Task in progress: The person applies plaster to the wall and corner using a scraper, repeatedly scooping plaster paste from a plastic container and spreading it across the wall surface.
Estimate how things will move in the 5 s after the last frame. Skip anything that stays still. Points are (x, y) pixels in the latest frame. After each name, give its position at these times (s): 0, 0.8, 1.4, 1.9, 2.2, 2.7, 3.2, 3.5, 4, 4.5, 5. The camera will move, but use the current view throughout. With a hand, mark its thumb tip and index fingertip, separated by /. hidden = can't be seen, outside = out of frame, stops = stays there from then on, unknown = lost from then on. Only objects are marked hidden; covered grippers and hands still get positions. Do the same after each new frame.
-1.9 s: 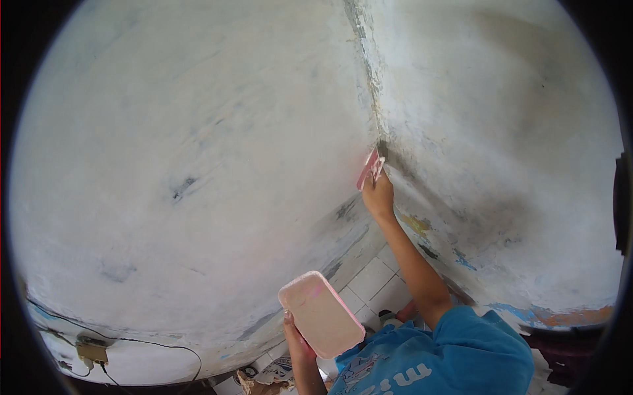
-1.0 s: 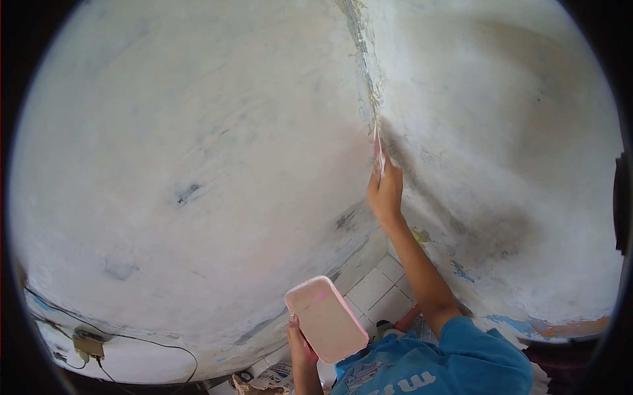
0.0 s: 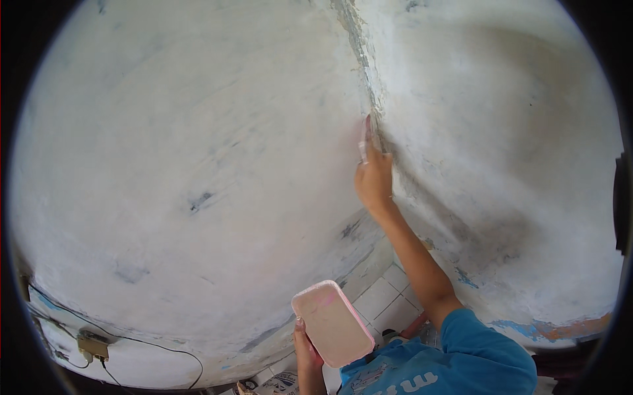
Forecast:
pink plastic plaster container: (333, 323) (333, 323) (332, 322) (330, 322) (333, 323) (332, 323) (320, 315) (311, 330) (286, 368) (309, 387) (302, 385)
red plastic scraper: (366, 139) (367, 123) (331, 132) (326, 142) (368, 157) (361, 175) (347, 283) (365, 295) (342, 356) (326, 374) (304, 385)
right hand: (364, 168)/(369, 137) (358, 163)/(362, 128) (341, 157)/(342, 125) (340, 163)/(339, 131) (370, 178)/(375, 150) (363, 196)/(368, 172) (360, 274)/(353, 270) (361, 299)/(351, 293) (357, 353)/(342, 352) (325, 369)/(317, 358) (322, 386)/(301, 379)

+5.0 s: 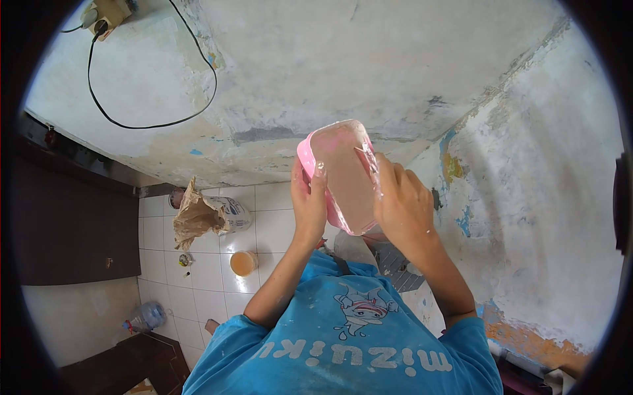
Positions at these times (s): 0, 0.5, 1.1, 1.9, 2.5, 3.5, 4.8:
pink plastic plaster container: (342, 176) (339, 182) (335, 187) (358, 180) (378, 183) (345, 163) (384, 113)
red plastic scraper: (368, 166) (356, 183) (333, 184) (391, 172) (446, 168) (518, 34) hidden
left hand: (318, 164)/(314, 148) (310, 182)/(315, 166) (306, 186)/(322, 172) (321, 166)/(338, 156) (341, 164)/(357, 158) (315, 126)/(347, 123) (371, 58)/(392, 62)
right hand: (383, 181)/(378, 154) (364, 200)/(364, 174) (349, 203)/(347, 172) (410, 169)/(412, 155) (459, 169)/(457, 157) (528, 50)/(524, 43) unknown

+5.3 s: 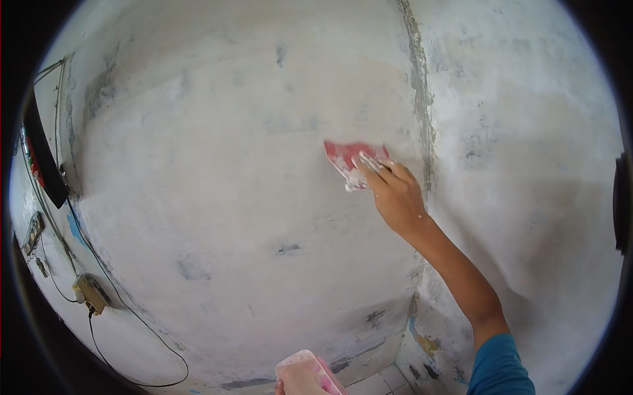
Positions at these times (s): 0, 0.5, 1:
pink plastic plaster container: (309, 376) (307, 382) (297, 386)
red plastic scraper: (352, 162) (379, 154) (363, 137)
left hand: (278, 339)/(301, 328) (277, 341)/(300, 329) (260, 341)/(282, 327)
right hand: (379, 172)/(362, 155) (397, 175)/(382, 155) (387, 160)/(370, 140)

